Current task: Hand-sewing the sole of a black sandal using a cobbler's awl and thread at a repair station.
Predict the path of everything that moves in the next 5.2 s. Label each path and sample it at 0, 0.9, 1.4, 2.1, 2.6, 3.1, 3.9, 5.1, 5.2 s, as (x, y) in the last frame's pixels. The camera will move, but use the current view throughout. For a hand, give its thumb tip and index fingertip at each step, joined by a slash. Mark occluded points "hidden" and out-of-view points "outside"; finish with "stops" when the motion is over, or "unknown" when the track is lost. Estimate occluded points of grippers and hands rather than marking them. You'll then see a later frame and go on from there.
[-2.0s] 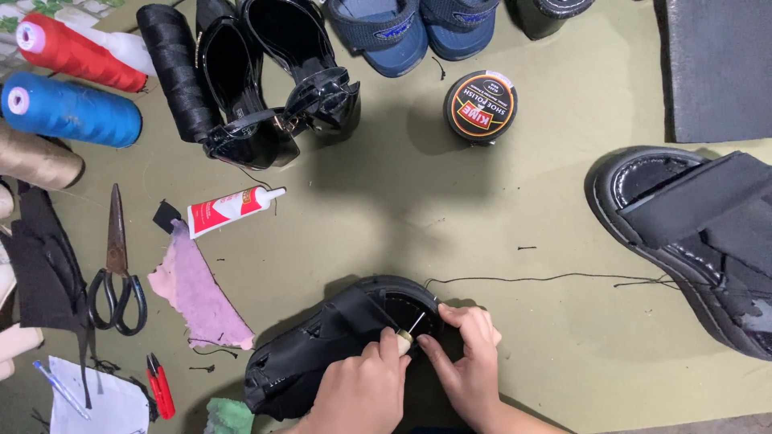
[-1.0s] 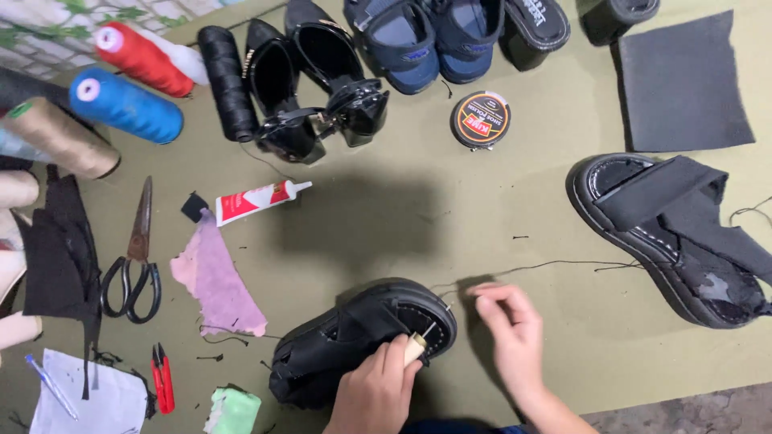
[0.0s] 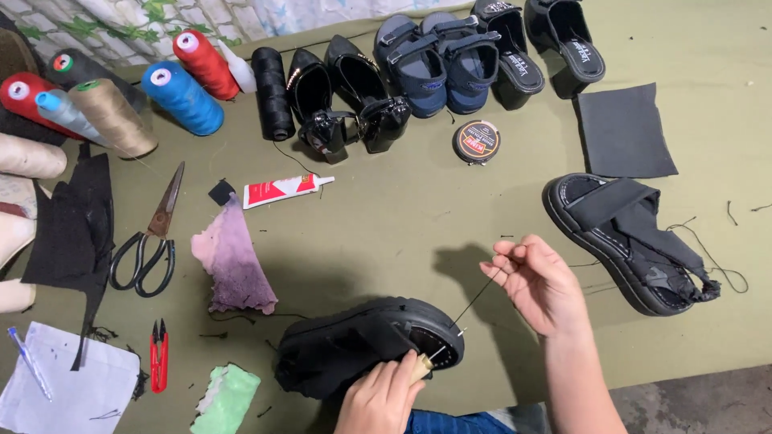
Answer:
black cross-strap sandal: (365, 345) (373, 330) (373, 331) (374, 331) (395, 302) (405, 264) (395, 265) (418, 253) (420, 256)
wooden-handled awl: (421, 365) (432, 336) (433, 337) (434, 338) (430, 311) (388, 291) (389, 294) (405, 321) (407, 319)
long black thread: (489, 283) (484, 281) (472, 297) (466, 305) (463, 264) (464, 238) stops
left hand: (425, 378)/(411, 353) (435, 351)/(424, 329) (436, 354)/(425, 330) (436, 354)/(426, 330) (433, 332)/(420, 302) (392, 315)/(377, 283) (396, 310)/(373, 288) (401, 345)/(403, 315) (400, 341)/(406, 315)
right hand: (527, 248)/(520, 257) (509, 258)/(508, 248) (476, 296)/(484, 282) (469, 312)/(475, 315) (487, 269)/(471, 267) (415, 297)/(438, 237) (425, 268)/(437, 226) (466, 239)/(482, 189) (469, 245)/(474, 198)

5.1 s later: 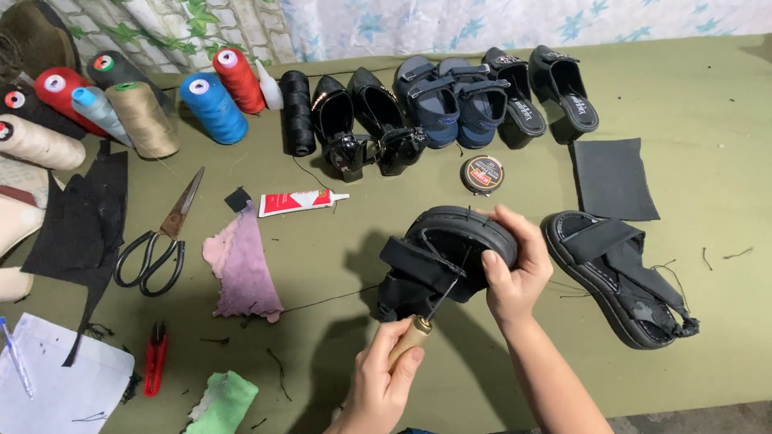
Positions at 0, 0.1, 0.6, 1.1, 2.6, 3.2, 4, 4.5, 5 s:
black cross-strap sandal: (440, 263) (443, 265) (453, 265) (450, 269) (453, 270) (449, 272) (456, 270) (388, 314) (399, 310)
wooden-handled awl: (419, 328) (422, 326) (417, 314) (403, 327) (426, 302) (424, 301) (274, 361) (224, 333) (407, 266)
long black thread: (466, 256) (468, 257) (447, 252) (442, 254) (450, 271) (449, 273) (378, 308) (499, 302) (452, 269)
left hand: (416, 350)/(416, 324) (415, 346)/(419, 323) (417, 333)/(409, 304) (400, 346)/(396, 317) (424, 312)/(418, 289) (421, 312)/(416, 288) (299, 376)/(289, 344) (265, 325)/(255, 299) (415, 274)/(402, 258)
right hand: (487, 252)/(500, 210) (490, 257)/(494, 217) (506, 258)/(507, 217) (486, 261)/(502, 232) (494, 277)/(497, 244) (488, 279)/(493, 245) (509, 261)/(528, 230) (444, 301)/(468, 269) (469, 306)/(475, 269)

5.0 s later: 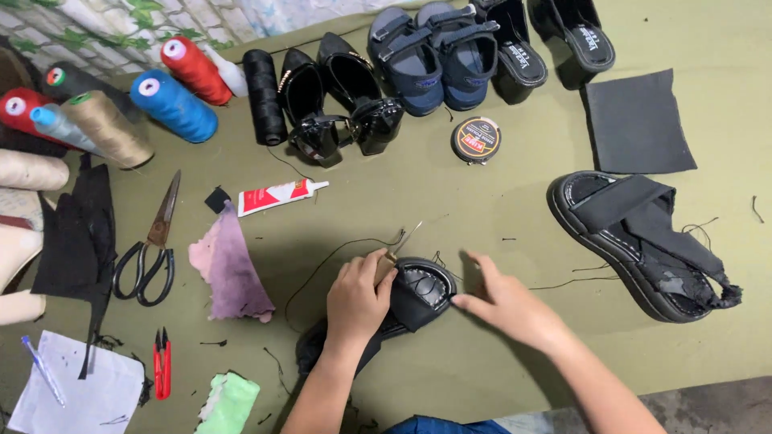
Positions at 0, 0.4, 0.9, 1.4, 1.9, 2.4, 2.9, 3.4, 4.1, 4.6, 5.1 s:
black cross-strap sandal: (380, 311) (387, 306) (386, 297) (385, 292) (388, 290) (390, 292) (386, 298) (384, 300) (386, 307) (351, 354) (349, 368)
wooden-handled awl: (387, 262) (385, 263) (395, 269) (406, 271) (416, 276) (416, 276) (414, 279) (417, 280) (376, 322) (228, 404) (242, 382)
long black thread: (437, 262) (459, 267) (486, 259) (465, 267) (474, 258) (497, 247) (494, 250) (494, 254) (492, 257) (467, 298) (459, 274)
left hand: (395, 270)/(383, 253) (393, 270)/(382, 257) (389, 275)/(393, 252) (404, 276)/(406, 249) (400, 281)/(413, 252) (398, 281)/(412, 253) (396, 288)/(410, 256) (398, 289)/(411, 259) (368, 323)/(370, 314) (267, 386)/(275, 391) (274, 411)/(282, 409)
right hand: (454, 302)/(463, 257) (478, 257)/(471, 280) (530, 242)/(535, 266) (467, 279)/(483, 277) (501, 253)/(523, 257) (533, 242)/(560, 249) (531, 237)/(555, 247) (536, 235)/(559, 249) (470, 306)/(470, 284) (378, 372)/(390, 335) (376, 396)/(386, 338)

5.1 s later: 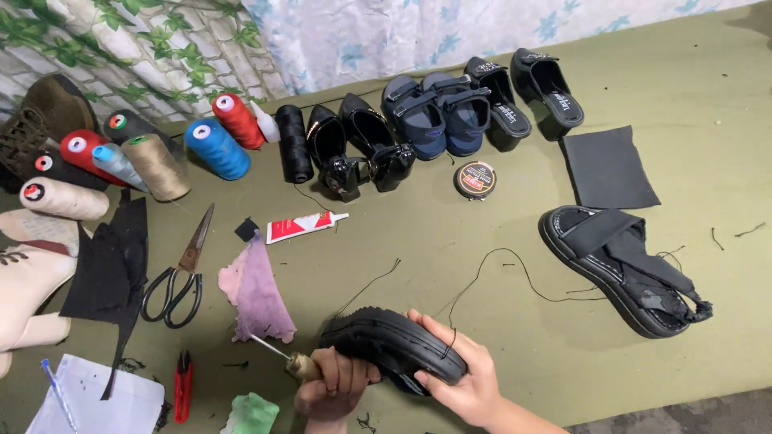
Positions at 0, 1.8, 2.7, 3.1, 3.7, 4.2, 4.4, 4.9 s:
black cross-strap sandal: (392, 350) (409, 295) (386, 303) stops
wooden-handled awl: (298, 364) hidden (356, 323) (357, 322) (361, 322) (358, 320) (358, 320) (355, 313)
long black thread: (482, 265) (523, 270) (514, 281) (515, 288) stops
left hand: (327, 388)/(330, 391) (245, 358)/(172, 396) (352, 327)/(353, 299) (351, 326)/(353, 298) (349, 323)/(350, 295) (345, 322)/(347, 295) stops
right hand: (417, 371)/(425, 319) (494, 253)/(474, 253) (654, 270)/(637, 269) (693, 329)/(680, 341) (446, 284)/(439, 258) (478, 237)/(471, 214) (475, 250)/(465, 238) (464, 294)/(453, 289)

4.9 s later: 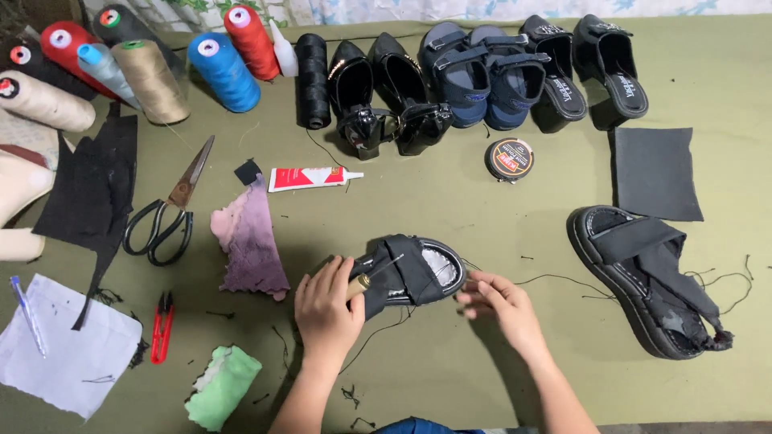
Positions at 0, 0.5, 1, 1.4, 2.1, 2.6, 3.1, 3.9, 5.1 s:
black cross-strap sandal: (388, 277) (396, 292) (397, 294) (396, 290) (399, 289) (405, 290) (415, 286) stops
wooden-handled awl: (358, 285) (346, 308) (349, 307) (409, 316) (419, 309) (411, 323) (414, 318) (425, 308) (429, 311)
left hand: (346, 293)/(349, 261) (338, 311)/(346, 282) (360, 318)/(348, 303) (411, 323)/(401, 319) (421, 316)/(410, 309) (412, 328)/(403, 318) (416, 329)/(407, 306) (427, 321)/(423, 298) (431, 323)/(426, 298)
right hand: (481, 283)/(467, 275) (444, 304)/(441, 286) (442, 300)/(437, 286) (445, 300)/(439, 280) (447, 298)/(441, 285) (446, 311)/(447, 299) (454, 309)/(453, 295) (455, 308)/(451, 291) (457, 306)/(451, 289)

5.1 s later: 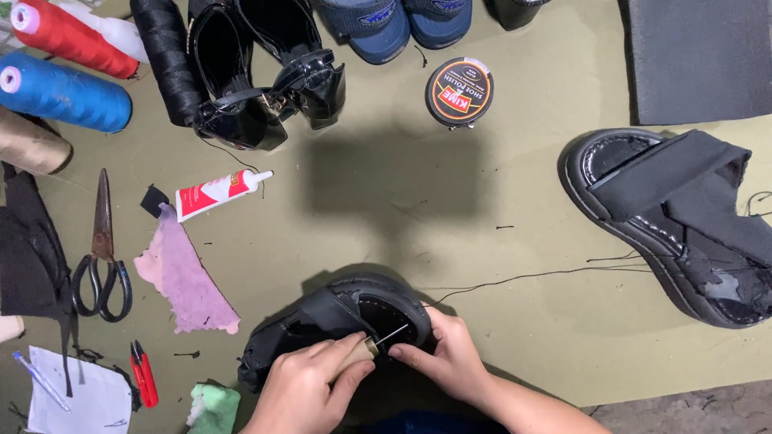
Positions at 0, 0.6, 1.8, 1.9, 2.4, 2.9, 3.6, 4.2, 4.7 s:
black cross-strap sandal: (335, 333) (335, 332) (335, 331) (335, 330) (334, 329) (326, 332) (281, 376) (311, 351) (302, 358)
wooden-handled awl: (364, 350) (367, 347) (373, 345) (374, 343) (378, 338) (376, 328) (341, 385) (373, 350) (354, 362)
long black thread: (513, 278) (513, 278) (513, 278) (513, 278) (513, 278) (513, 278) (496, 288) (498, 250) (446, 271)
left hand: (367, 366)/(360, 333) (368, 362)/(355, 357) (376, 359)/(353, 360) (377, 359)/(353, 361) (379, 348)/(357, 354) (379, 341)/(357, 344) (343, 396)/(316, 402) (377, 359)/(351, 368) (355, 372)/(337, 377)
right hand: (391, 346)/(390, 315) (390, 346)/(391, 317) (390, 344)/(391, 314) (390, 343)/(392, 315) (391, 338)/(394, 316) (435, 341)/(417, 332) (522, 312)/(537, 320) (552, 222)/(539, 218) (444, 283)/(439, 270)

